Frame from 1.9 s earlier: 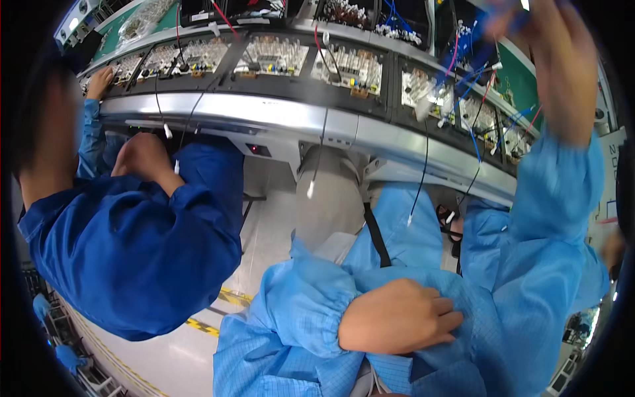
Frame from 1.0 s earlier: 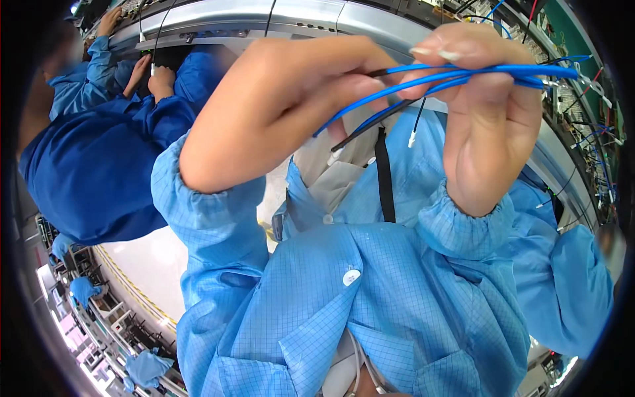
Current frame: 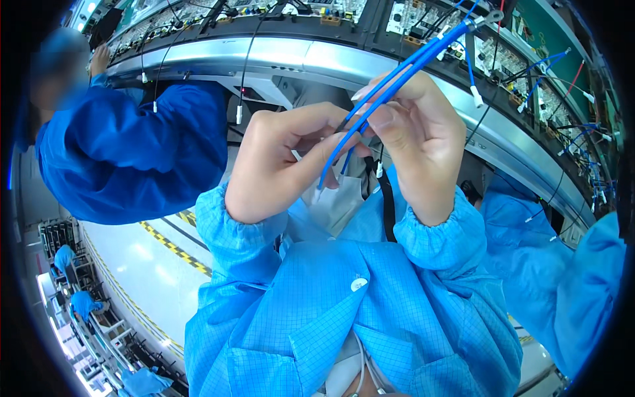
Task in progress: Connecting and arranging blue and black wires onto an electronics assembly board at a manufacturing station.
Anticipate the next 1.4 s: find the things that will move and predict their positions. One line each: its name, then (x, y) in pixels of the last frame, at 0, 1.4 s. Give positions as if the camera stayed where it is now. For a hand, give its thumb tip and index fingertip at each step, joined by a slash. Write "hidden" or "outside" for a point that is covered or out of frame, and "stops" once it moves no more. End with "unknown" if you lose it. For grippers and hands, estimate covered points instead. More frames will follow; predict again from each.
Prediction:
forked blue wire with ring terminal: (402, 69) (181, 150)
forked blue wire with ring terminal: (407, 77) (267, 208)
left hand: (352, 141)/(362, 136) (167, 108)/(200, 94)
right hand: (368, 113)/(358, 94) (318, 227)/(303, 203)

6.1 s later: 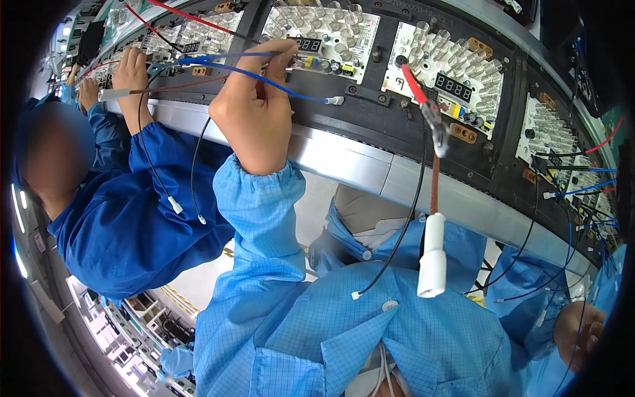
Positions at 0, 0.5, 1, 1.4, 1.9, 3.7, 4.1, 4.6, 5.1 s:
forked blue wire with ring terminal: (223, 65) (279, 31) (296, 26) (271, 46) (308, 22) stops
forked blue wire with ring terminal: hidden hidden hidden (545, 89) (518, 74) (470, 70) stops
left hand: (289, 51)/(291, 40) (312, 41)/(314, 36) (313, 35)/(314, 35) (310, 43)/(301, 22) (326, 78)/(292, 32) (334, 66)/(326, 59) (333, 57)/(329, 54) (320, 67)/(314, 74) (306, 134)/(295, 140)

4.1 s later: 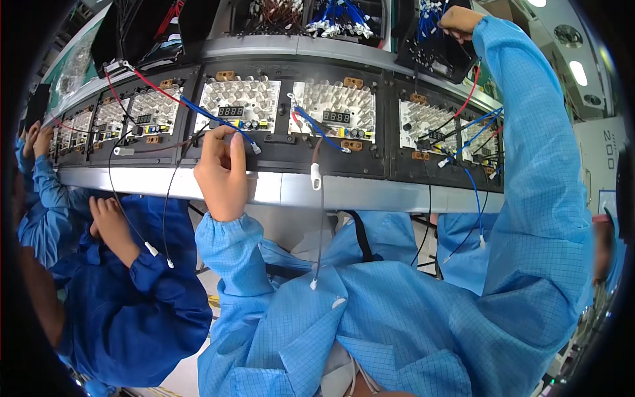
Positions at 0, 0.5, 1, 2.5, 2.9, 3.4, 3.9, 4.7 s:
blue wire with black sleeve and white connector: hidden hidden hidden (144, 208) (193, 201) (180, 165) (185, 168) (191, 146)
blue wire with black sleeve and white connector: hidden hidden hidden (503, 222) (508, 238) (515, 233) (515, 230) (511, 226)
left hand: (237, 136)/(234, 134) (230, 148)/(227, 155) (236, 205)/(230, 213) (198, 183)/(207, 175) (225, 143)/(224, 136) (232, 121)/(233, 112) (236, 120)/(237, 110) (252, 118)/(250, 104)
right hand: (438, 24)/(450, 32) outside/(492, 9) (605, 170)/(595, 154) (494, 247)/(485, 222) (501, 260)/(494, 235) (508, 253)/(499, 231) (514, 247)/(500, 238) (506, 244)/(492, 229)

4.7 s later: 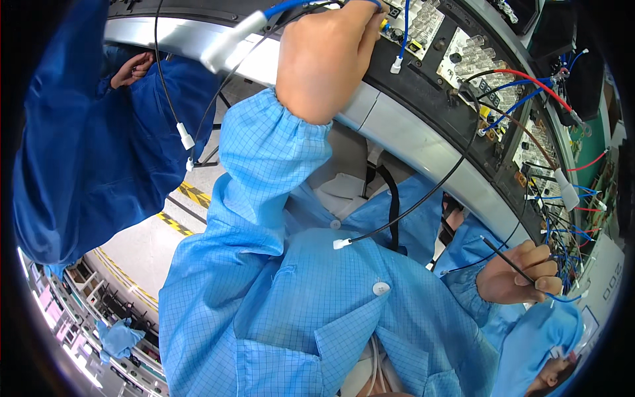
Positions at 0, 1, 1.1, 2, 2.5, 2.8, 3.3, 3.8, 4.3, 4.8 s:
blue wire with black sleeve and white connector: (298, 3) (287, 58) (295, 52) (316, 45) (326, 43) (252, 44) (233, 63) stops
blue wire with black sleeve and white connector: (541, 290) (554, 235) (552, 224) (537, 178) (538, 177) (461, 100) (454, 184) (464, 206) stops
left hand: (379, 24)/(383, 9) (334, 47)/(335, 12) (328, 48)/(330, 12) (322, 49)/(338, 15) (315, 46)/(333, 19) (261, 50)/(272, 31) (269, 109)/(283, 110) (371, 250)/(387, 259) (469, 241)/(500, 246) (508, 196)/(547, 181)
right hand: (540, 307)/(533, 286) (547, 201)/(543, 184) (537, 177)/(540, 169) (519, 133)/(519, 124) (519, 135)/(518, 128) (482, 108)/(482, 100) (480, 188)/(509, 160) (489, 341)/(488, 342) (535, 284)/(548, 279) (520, 225)/(556, 182)

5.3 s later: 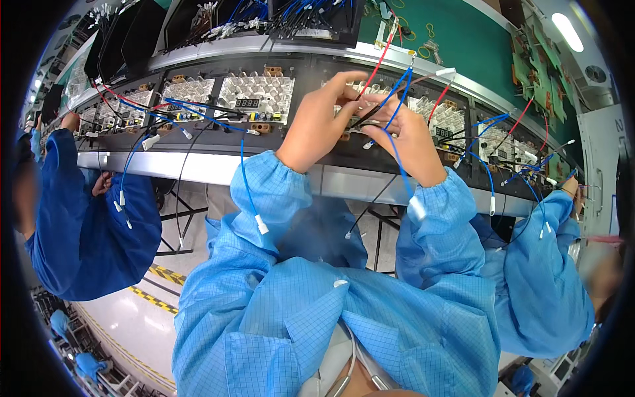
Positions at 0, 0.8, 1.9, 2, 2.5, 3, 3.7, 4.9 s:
red wire with ring terminal: (379, 62) (336, 141) (329, 183) (329, 188) (317, 137) stops
forked blue wire with ring terminal: (397, 99) (379, 145) (356, 195) (357, 197) (359, 181) stops
brown wire with white connector: (417, 80) (399, 148) (361, 203) (362, 210) (361, 195) stops
forked blue wire with ring terminal: (491, 124) (491, 124) (491, 124) (491, 124) (491, 124) (491, 124) (459, 173) (425, 198)
blue wire with black sleeve and white connector: (486, 169) (486, 169) (486, 169) (486, 169) (486, 169) (486, 169) (469, 200) (442, 217)
left hand: (355, 105)/(362, 79) (314, 132)/(330, 121) (316, 166)/(338, 140) (314, 166)/(337, 140) (290, 156)/(298, 129) (374, 283)/(386, 286) (445, 155)/(430, 79) (334, 320)/(343, 342)
right hand: (365, 132)/(366, 98) (367, 138)/(362, 131) (355, 192)/(348, 143) (357, 206)/(347, 145) (402, 218)/(407, 173) (456, 167)/(482, 144) (449, 159)/(442, 163) (438, 188)/(423, 176)

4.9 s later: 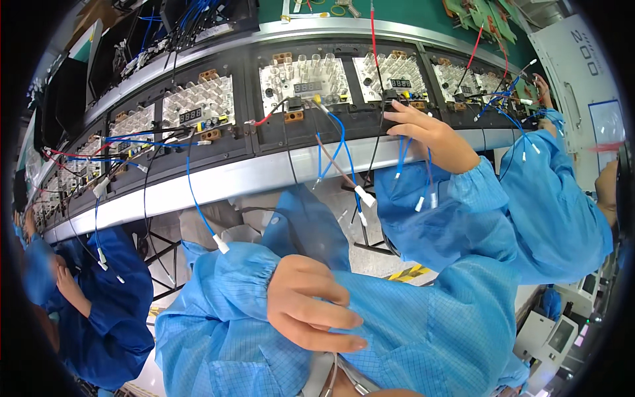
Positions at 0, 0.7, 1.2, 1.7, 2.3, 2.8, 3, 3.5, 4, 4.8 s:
forked blue wire with ring terminal: (147, 139) (147, 139) (147, 139) (147, 139) (147, 139) (147, 139) (147, 139) (147, 139) (147, 139) (160, 141)
red wire with ring terminal: (374, 38) (377, 38) (410, 101) (418, 113) (382, 149) hidden hidden hidden hidden hidden
red wire with ring terminal: (107, 145) (107, 145) (107, 145) (107, 145) (107, 145) (107, 145) (107, 145) (107, 145) (107, 145) (133, 172)
left hand: (343, 317)/(361, 339) (320, 296)/(334, 317) (302, 288)/(314, 309) (305, 283)/(325, 303) (294, 295)/(315, 312) (263, 297)/(280, 310) (253, 314)/(265, 325) (173, 279)/(177, 281) (154, 168)/(114, 131) (152, 154)/(151, 140)
right hand: (415, 140)/(395, 132) (379, 76)/(380, 67) (389, 106)/(390, 101) (394, 114)/(392, 105) (392, 109)/(386, 104) (476, 123)/(463, 116) (525, 203)/(514, 194) (225, 177)/(190, 145) (172, 157)/(158, 123) (177, 143)/(176, 140)

